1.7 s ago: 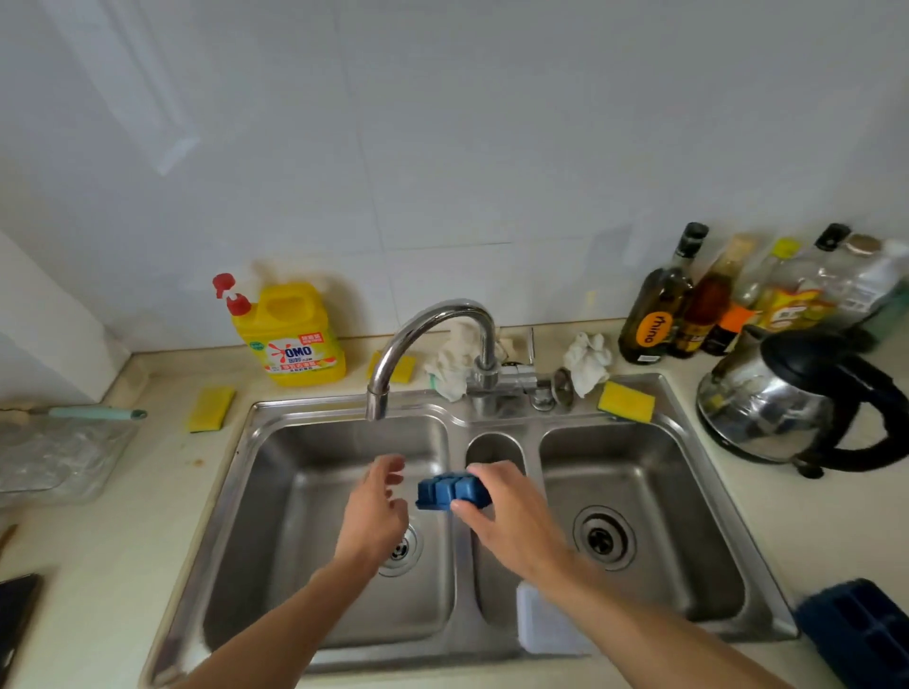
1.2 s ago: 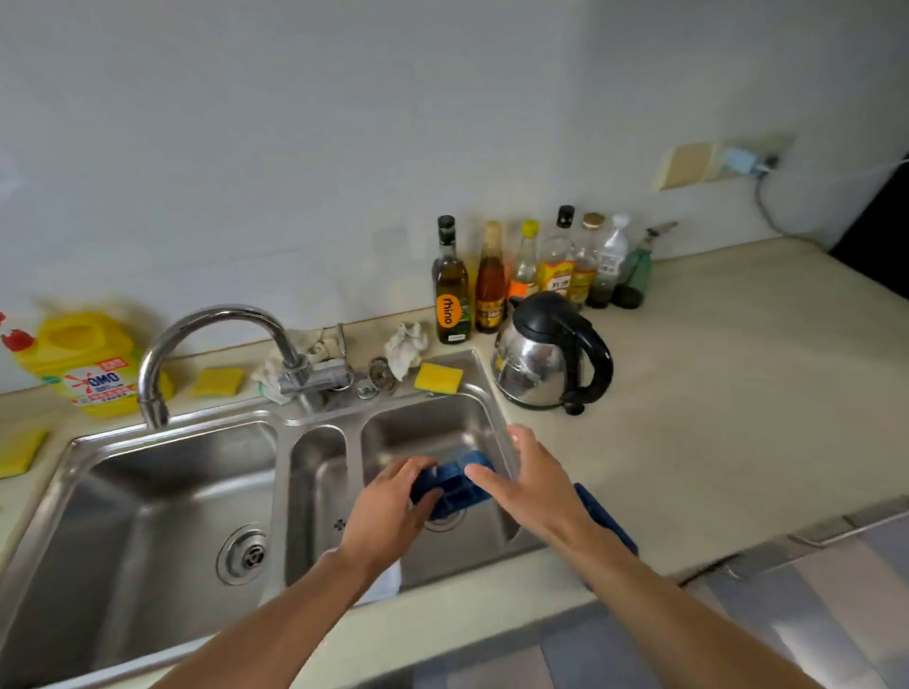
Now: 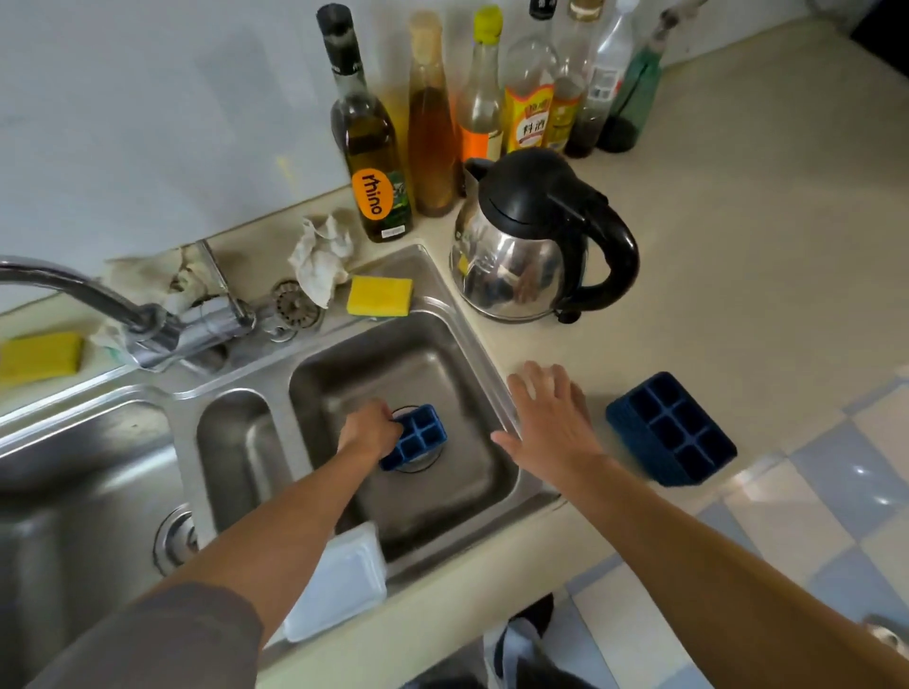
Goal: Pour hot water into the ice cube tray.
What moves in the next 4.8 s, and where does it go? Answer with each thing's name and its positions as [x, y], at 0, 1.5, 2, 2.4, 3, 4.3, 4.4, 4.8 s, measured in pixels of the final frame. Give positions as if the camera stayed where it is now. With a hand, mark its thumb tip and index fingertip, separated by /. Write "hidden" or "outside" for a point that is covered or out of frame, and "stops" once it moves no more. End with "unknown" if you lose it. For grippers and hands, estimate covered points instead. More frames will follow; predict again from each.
steel kettle with black handle: [533, 239] [533, 239] [533, 239] [533, 239] [525, 272] [492, 471] stops
left hand: [393, 426]/[391, 424] [388, 421]/[386, 422] [392, 386]/[400, 391] [414, 384]/[418, 386] [426, 421]/[430, 427] [396, 505]/[437, 518] [398, 507]/[436, 506] [394, 512]/[434, 519]
right hand: [491, 430]/[512, 376] [483, 445]/[512, 376] [529, 360]/[550, 343] [622, 197]/[618, 232] [591, 237]/[580, 301] [491, 440]/[532, 518] [486, 436]/[527, 510] [468, 429]/[513, 498]

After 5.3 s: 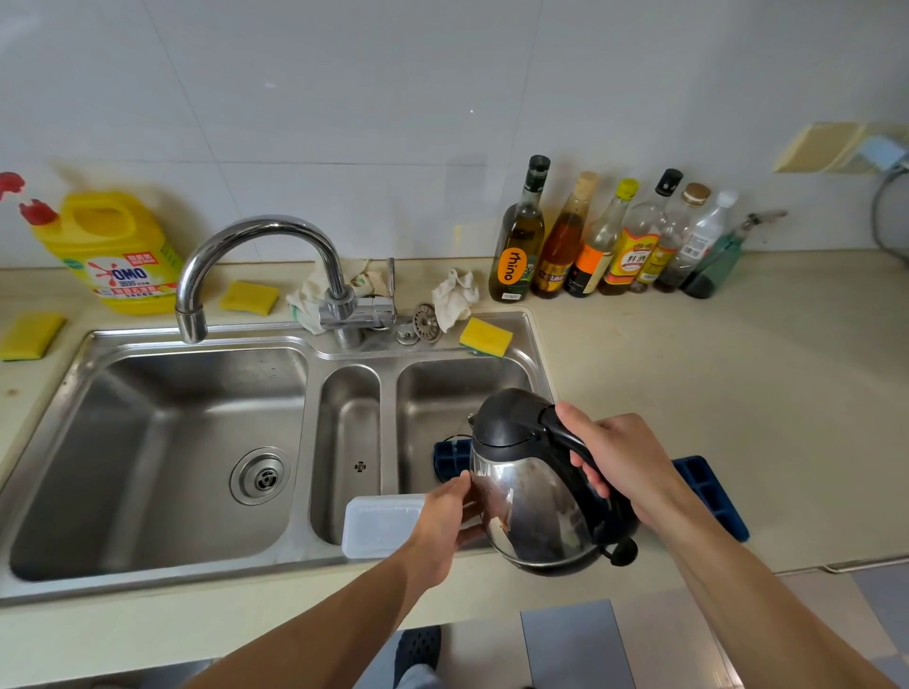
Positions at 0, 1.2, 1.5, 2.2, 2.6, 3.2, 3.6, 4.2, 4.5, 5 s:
steel kettle with black handle: [538, 482] [544, 488] [548, 494] [567, 502] [579, 503] [590, 498] [589, 494] [579, 494] [584, 500] [587, 486]
left hand: [462, 477]/[492, 495] [471, 490]/[498, 501] [472, 496]/[496, 505] [487, 496]/[511, 507] [501, 496]/[533, 511] [514, 488]/[533, 499] [514, 483]/[532, 494] [500, 486]/[520, 494] [505, 490]/[525, 499] [507, 469]/[535, 486]
right hand: [558, 405]/[576, 462] [560, 406]/[581, 466] [563, 410]/[584, 472] [588, 417]/[609, 481] [604, 417]/[624, 481] [618, 406]/[634, 471] [616, 402]/[631, 464] [603, 403]/[622, 467] [611, 410]/[630, 473] [633, 409]/[642, 477]

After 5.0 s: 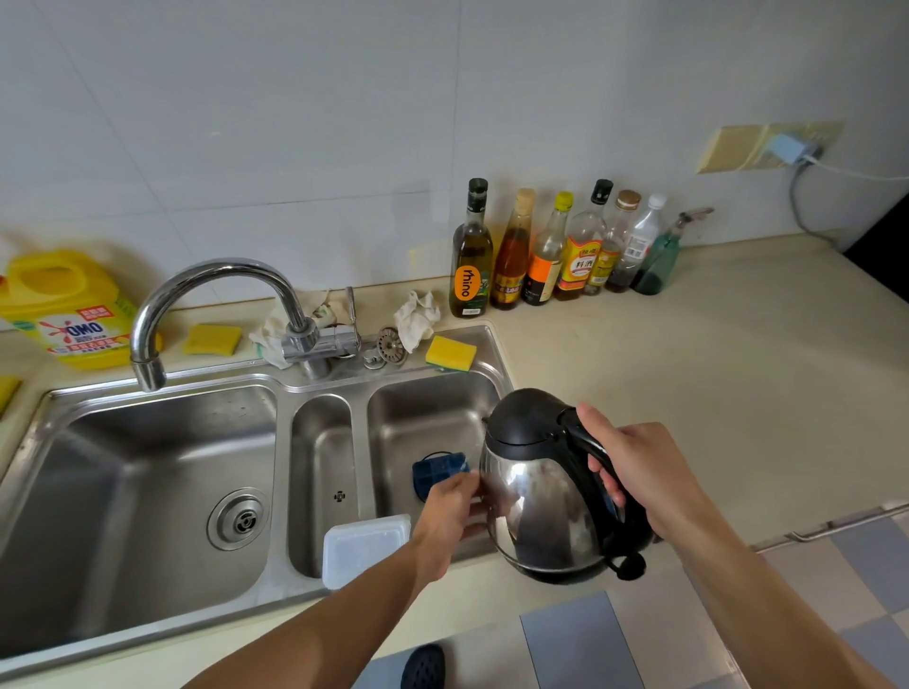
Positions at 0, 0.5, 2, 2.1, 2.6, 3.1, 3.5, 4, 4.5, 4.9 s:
steel kettle with black handle: [554, 486] [550, 404] [585, 354] stops
clear plastic tray lid: [366, 551] [366, 551] [368, 549] [366, 550] [402, 482] [443, 459] [442, 462] [442, 461] [441, 462] [443, 449]
left hand: [476, 478]/[503, 491] [514, 404]/[528, 393] [320, 557]/[322, 570] [320, 563]/[323, 578] [370, 489]/[363, 482] [420, 475]/[416, 470] [418, 474]/[415, 474] [408, 466]/[417, 473] [412, 468]/[417, 475] [418, 422]/[410, 447]
right hand: [579, 406]/[594, 469] [598, 364]/[583, 414] [404, 547]/[415, 557] [403, 547]/[413, 559] [441, 471]/[445, 484] [472, 459]/[473, 465] [469, 464]/[467, 466] stops

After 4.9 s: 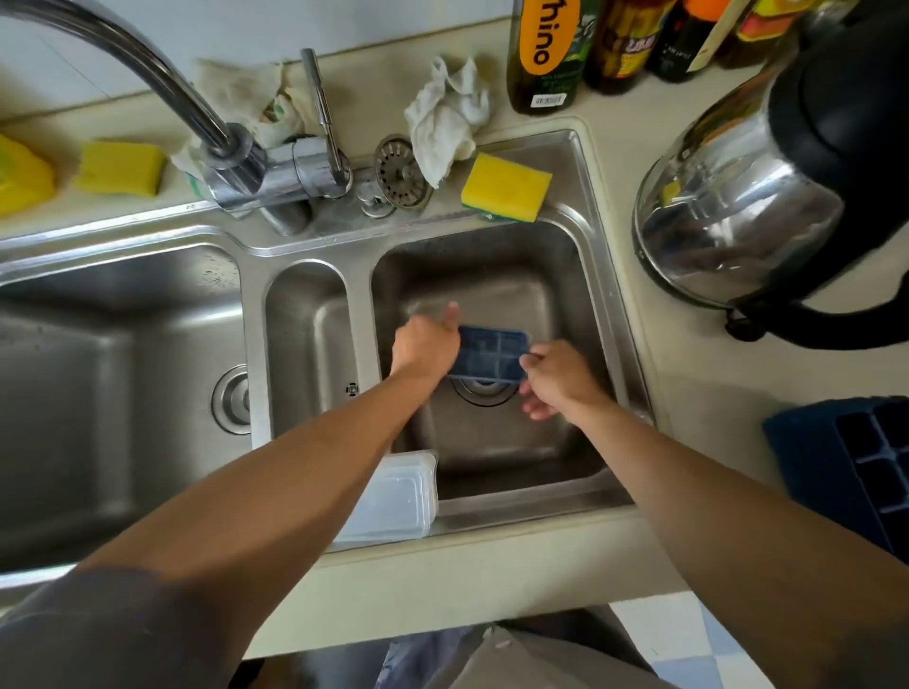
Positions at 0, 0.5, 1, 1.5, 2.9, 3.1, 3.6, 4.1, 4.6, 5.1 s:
blue ice cube tray: [487, 355] [489, 355] [497, 352] [511, 274] [539, 104] [551, 101] [505, 174] [530, 290] outside outside
clear plastic tray lid: [487, 354] [489, 345] [498, 338] [509, 265] [534, 115] [545, 112] [511, 174] [530, 283] outside outside
left hand: [450, 303]/[440, 333] [448, 268]/[443, 316] [462, 266]/[453, 259] [479, 174]/[492, 235] outside outside outside [516, 186]/[516, 266] outside [880, 471]/[841, 467]
right hand: [526, 361]/[519, 363] [547, 348]/[546, 392] [504, 275]/[532, 344] [575, 187]/[561, 298] [553, 219]/[513, 129] [559, 215]/[517, 122] [503, 268]/[473, 196] [571, 337]/[576, 332] outside outside

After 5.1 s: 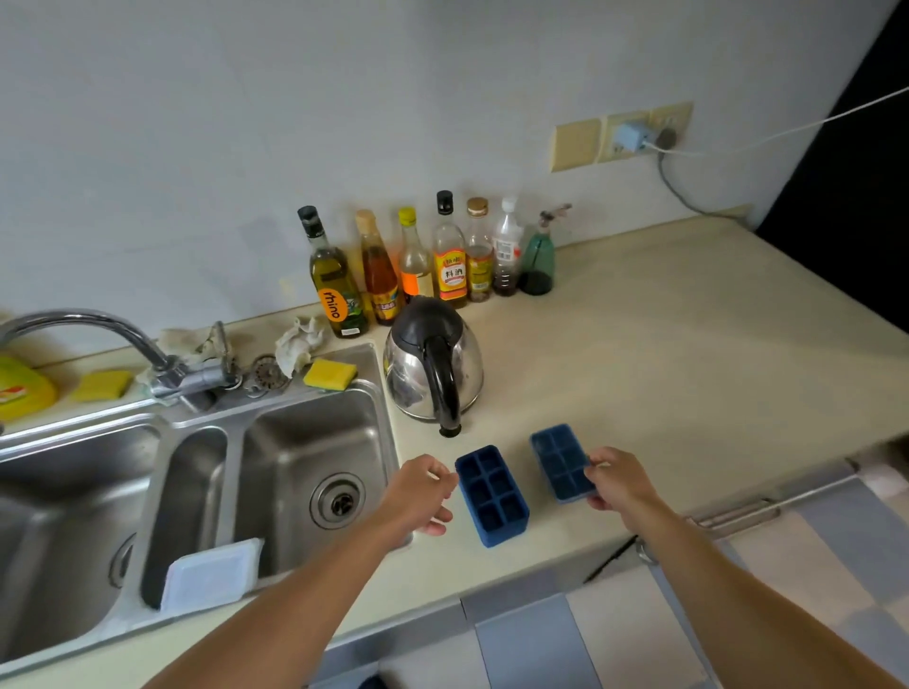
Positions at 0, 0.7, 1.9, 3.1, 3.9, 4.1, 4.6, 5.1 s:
steel kettle with black handle: [432, 361] [432, 361] [432, 361] [432, 361] [432, 361] [432, 361] [429, 363] [402, 394]
blue ice cube tray: [491, 489] [490, 489] [413, 490] [329, 488] [325, 496] stops
left hand: [454, 473]/[448, 479] [461, 468]/[467, 462] [387, 480]/[388, 491] [300, 495]/[308, 498] [302, 462]/[311, 460] [334, 457]/[340, 462] [316, 464]/[329, 469] [304, 460]/[317, 465]
right hand: [594, 475]/[586, 474] [505, 494]/[521, 501] [435, 462]/[440, 461] [352, 492]/[349, 493] [357, 472]/[360, 463] [405, 428]/[416, 443] [441, 343]/[426, 382] [408, 371]/[397, 420]

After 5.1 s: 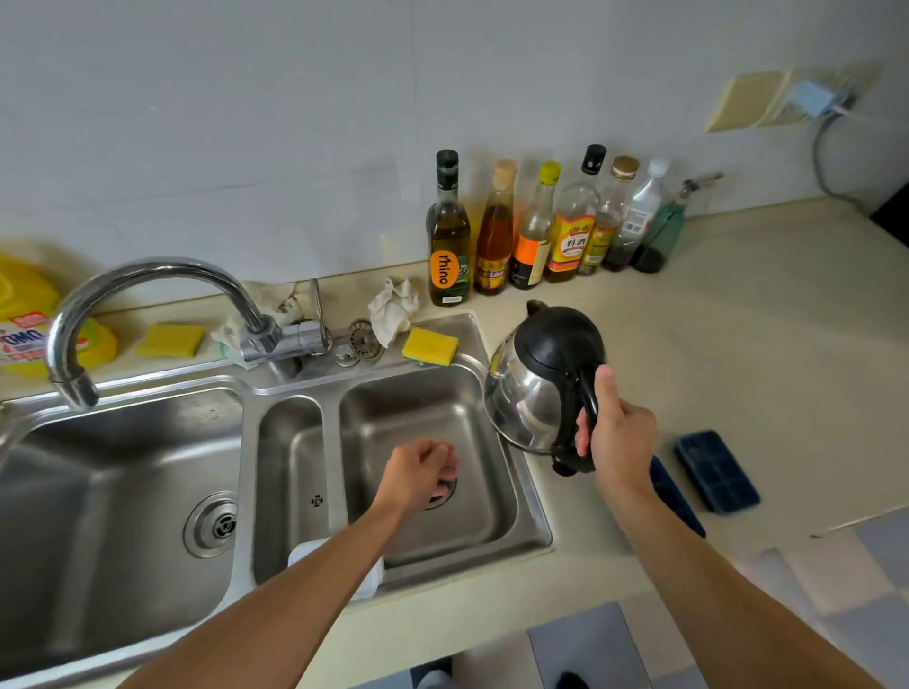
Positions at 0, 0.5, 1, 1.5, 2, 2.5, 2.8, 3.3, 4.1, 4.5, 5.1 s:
steel kettle with black handle: [547, 384] [523, 469] [512, 485] [504, 487] [504, 484] [505, 483] [505, 483] [508, 485] [516, 494] [522, 495] [537, 489]
left hand: [440, 450]/[452, 456] [441, 487]/[467, 488] [433, 509]/[468, 521] [426, 513]/[464, 533] [426, 513]/[462, 540] [426, 513]/[463, 527] [427, 514]/[459, 524] [430, 518]/[463, 528] [435, 529]/[471, 536] [442, 527]/[478, 536] [461, 517]/[495, 534]
right hand: [600, 369]/[578, 423] [604, 436]/[586, 502] [549, 440]/[563, 511] [507, 427]/[534, 493] [493, 417]/[520, 477] [485, 411]/[514, 468] [485, 410]/[514, 467] [487, 413]/[516, 470] [496, 423]/[526, 484] [505, 423]/[535, 486] [527, 412]/[554, 475]

